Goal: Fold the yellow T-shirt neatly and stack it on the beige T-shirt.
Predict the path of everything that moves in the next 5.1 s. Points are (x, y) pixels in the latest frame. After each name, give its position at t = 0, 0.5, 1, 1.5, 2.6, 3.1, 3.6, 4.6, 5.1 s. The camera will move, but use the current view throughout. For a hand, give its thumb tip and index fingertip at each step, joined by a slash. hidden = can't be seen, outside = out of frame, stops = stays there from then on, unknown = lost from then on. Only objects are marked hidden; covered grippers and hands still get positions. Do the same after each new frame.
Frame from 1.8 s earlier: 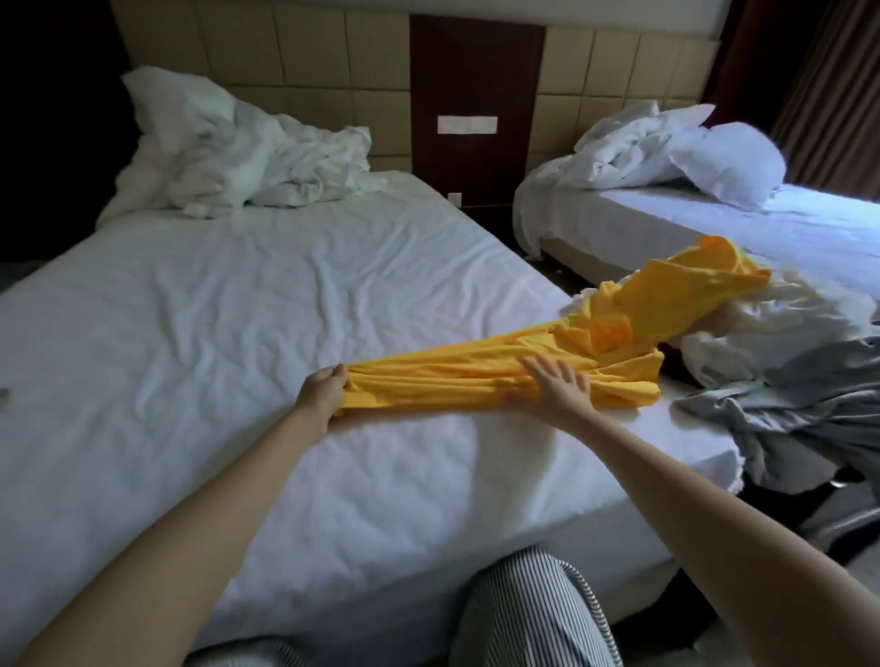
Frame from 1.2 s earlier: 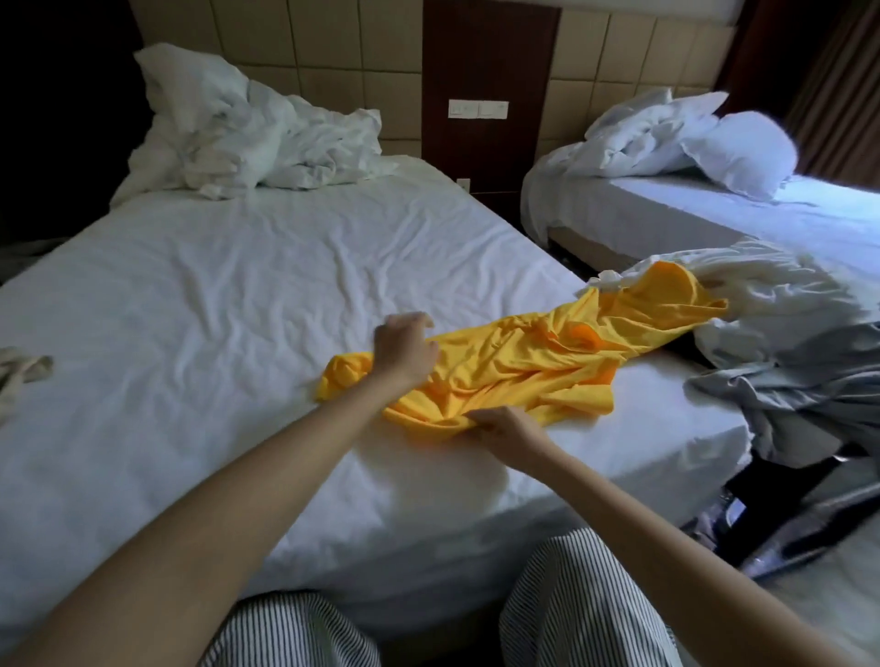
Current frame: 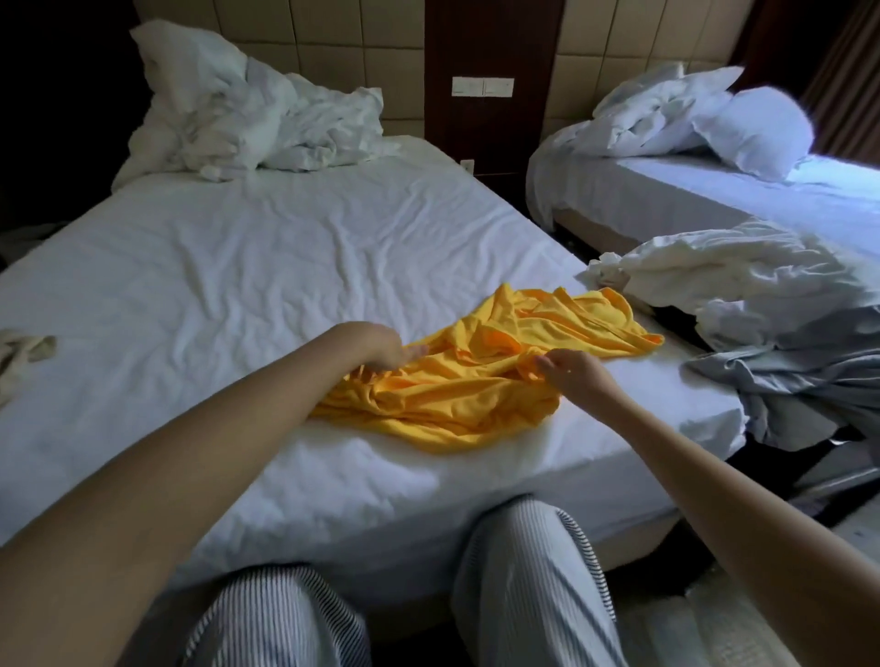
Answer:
yellow T-shirt: (481, 371) (503, 386) (493, 380) (434, 359) (337, 322) (318, 242) (340, 269) (349, 314) (347, 301)
left hand: (429, 348)/(379, 366) (556, 315)/(551, 302) (544, 313)/(539, 308) (354, 297)/(330, 292) (187, 246)/(168, 226) (126, 54)/(125, 50) (115, 96)/(109, 106) (181, 236)/(182, 250) (161, 215)/(142, 223)
right hand: (533, 356)/(540, 377) (600, 355)/(628, 332) (617, 333)/(622, 326) (506, 282)/(512, 290) (408, 218)/(414, 183) (411, 61)/(395, 66) (452, 101)/(454, 118) (439, 211)/(428, 206) (438, 201)/(443, 197)

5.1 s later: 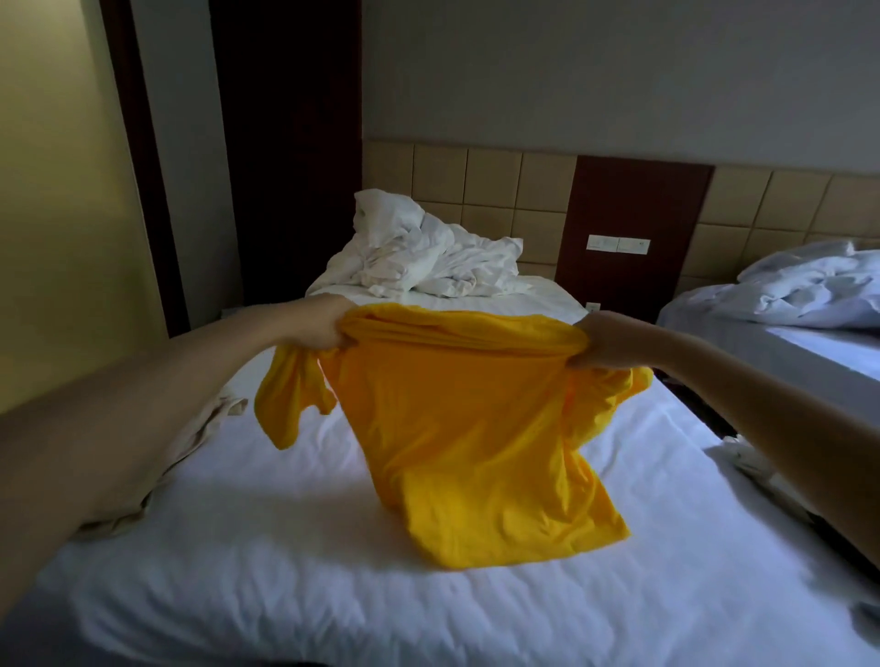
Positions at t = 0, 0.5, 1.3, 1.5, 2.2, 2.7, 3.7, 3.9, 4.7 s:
yellow T-shirt: (470, 429) (472, 436) (461, 407) (461, 427) (464, 438) (465, 466) (476, 562) (478, 562) (480, 552)
left hand: (359, 338)/(347, 344) (370, 366)/(366, 360) (385, 420)/(399, 412) (396, 485)/(399, 438) (378, 508)/(384, 495) (380, 524)/(366, 523) outside outside (257, 500)/(268, 501)
right hand: (566, 361)/(570, 356) (584, 393)/(562, 362) (534, 450)/(543, 416) (549, 484)/(538, 442) (548, 504)/(552, 500) (603, 524)/(595, 526) outside outside outside/(312, 621)

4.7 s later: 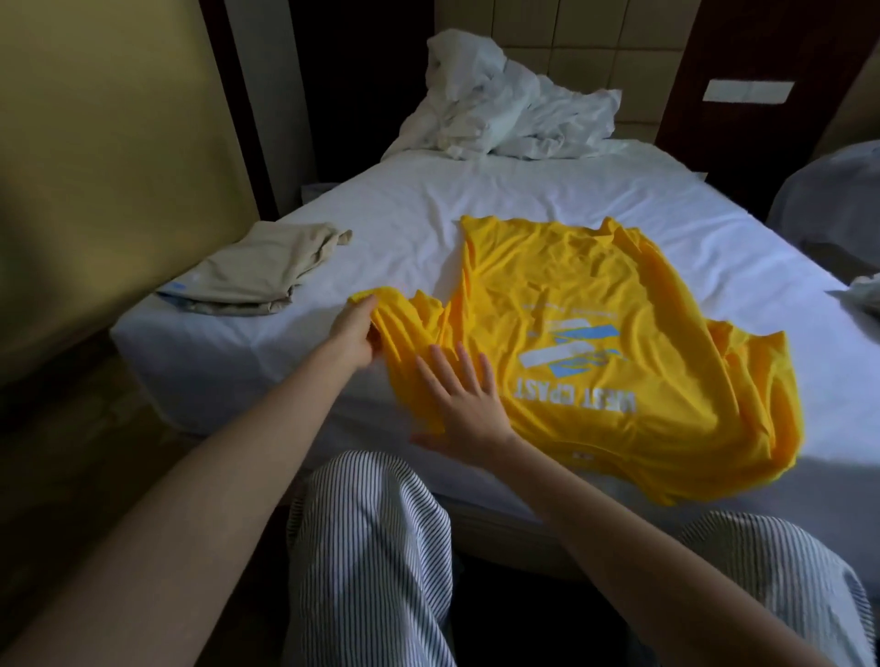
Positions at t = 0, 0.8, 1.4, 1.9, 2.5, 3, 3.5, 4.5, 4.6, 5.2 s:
yellow T-shirt: (577, 351) (580, 349) (588, 346) (595, 345) (596, 342) (591, 336) (580, 344) (639, 381) (640, 380) (604, 343)
left hand: (381, 293)/(387, 300) (389, 270)/(411, 273) (447, 314)/(452, 304) (497, 299)/(502, 294) (495, 367)/(490, 352) (511, 354)/(512, 334) (700, 349)/(697, 344) (801, 361)/(792, 347) (846, 351)/(838, 341) (618, 377)/(628, 375)
right hand: (424, 466)/(433, 384) (388, 441)/(379, 393) (494, 375)/(505, 348) (528, 364)/(537, 362) (506, 328)/(511, 303) (539, 334)/(537, 313) (760, 414)/(796, 406) (830, 437)/(865, 417) (803, 433)/(869, 412) (765, 474)/(737, 442)

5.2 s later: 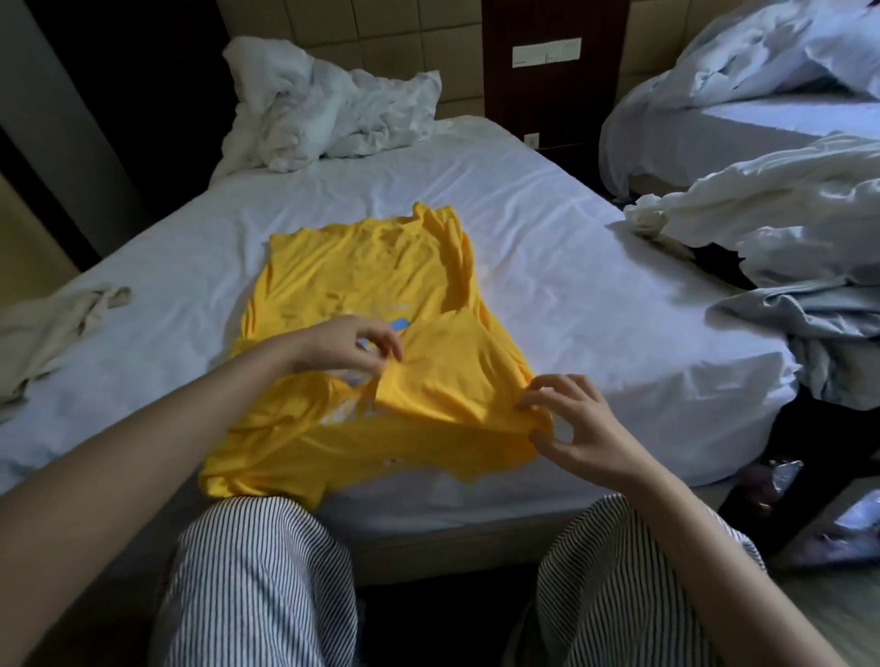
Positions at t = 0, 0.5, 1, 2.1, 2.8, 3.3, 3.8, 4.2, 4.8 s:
yellow T-shirt: (378, 344) (393, 352) (382, 350) (357, 362) (351, 377) (312, 450) (330, 341) (349, 309) (383, 345)
left hand: (394, 376)/(404, 369) (453, 309)/(448, 332) (419, 299)/(420, 290) (266, 472)/(284, 440) (228, 493)/(279, 450) (92, 513)/(173, 501) (154, 264)/(175, 275) (212, 208)/(220, 223) (262, 273)/(246, 279)
right hand: (528, 431)/(508, 405) (518, 417)/(515, 358) (510, 415)/(498, 370) (548, 474)/(497, 407) (499, 457)/(492, 431) (533, 424)/(528, 455) (441, 197)/(462, 232) (430, 166)/(441, 184) (452, 238)/(471, 251)

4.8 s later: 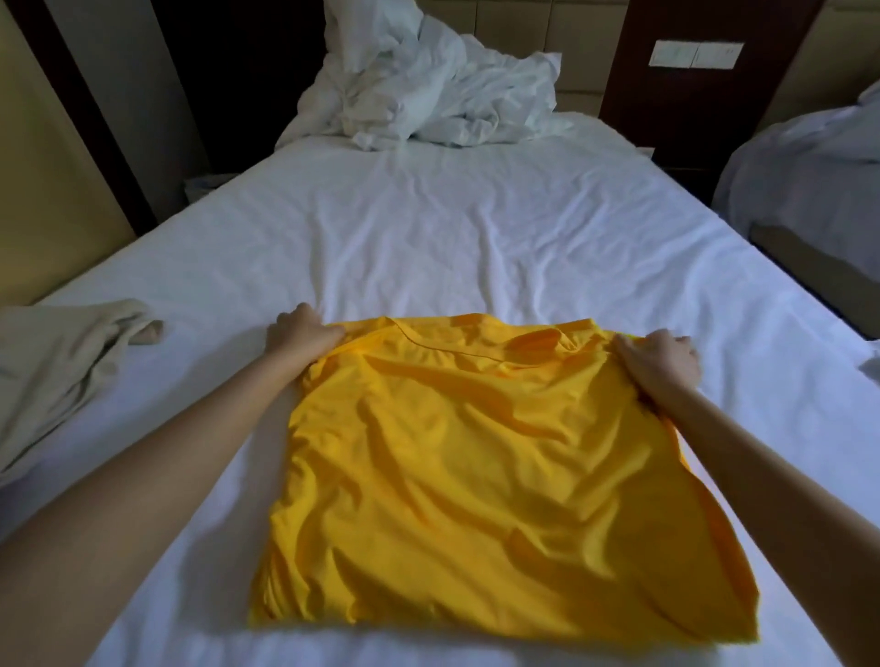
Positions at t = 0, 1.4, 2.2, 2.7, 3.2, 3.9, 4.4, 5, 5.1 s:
yellow T-shirt: (495, 474) (520, 481) (532, 569) (513, 524) (495, 482) (515, 485) (515, 485) (535, 478) (535, 475)
left hand: (342, 326)/(318, 327) (262, 467)/(264, 496) (261, 542)/(252, 555) (336, 425)/(314, 435) (362, 353)/(332, 335) (486, 379)/(481, 346) (502, 390)/(505, 364) (539, 382)/(490, 319) (540, 382)/(485, 315)
right hand: (620, 334)/(637, 351) (769, 509)/(760, 510) (750, 614)/(767, 629) (656, 483)/(678, 455) (583, 351)/(605, 352) (543, 393)/(544, 360) (537, 477)/(529, 450) (520, 633)/(552, 633) (504, 624)/(559, 598)

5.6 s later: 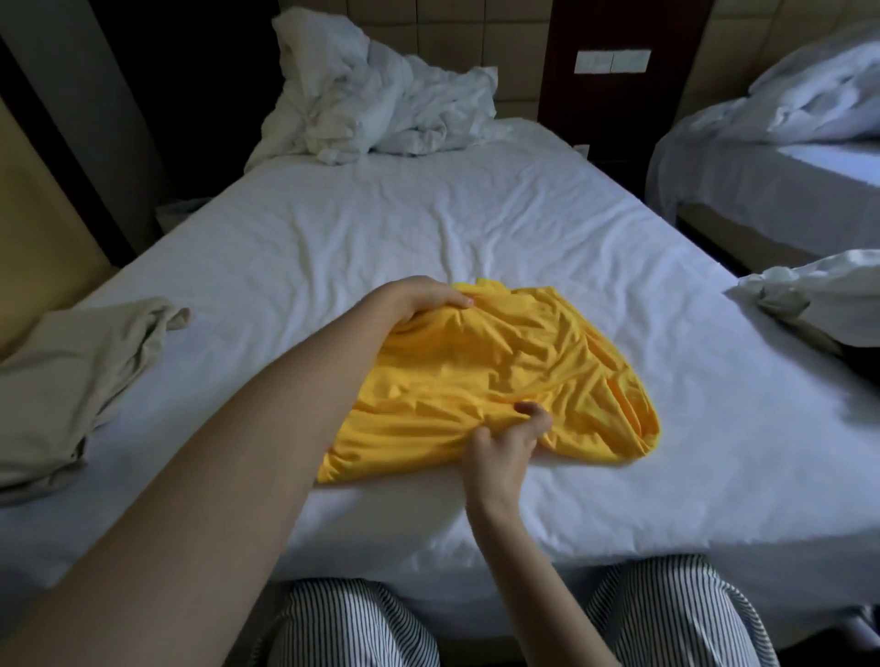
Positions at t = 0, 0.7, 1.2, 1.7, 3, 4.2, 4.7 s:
yellow T-shirt: (488, 378) (485, 293) (493, 363) (495, 379) (507, 389) (504, 388) (498, 390)
left hand: (476, 303)/(456, 312) (358, 184)/(343, 197) (368, 382)/(376, 393) (356, 394)/(361, 399) (396, 340)/(394, 335) (489, 411)/(482, 441) (508, 421)/(513, 427)
right hand: (484, 429)/(508, 399) (643, 226)/(640, 201) (643, 388)/(633, 368) (636, 407)/(643, 420) (613, 332)/(611, 340) (501, 336)/(503, 309) (479, 347)/(503, 338)

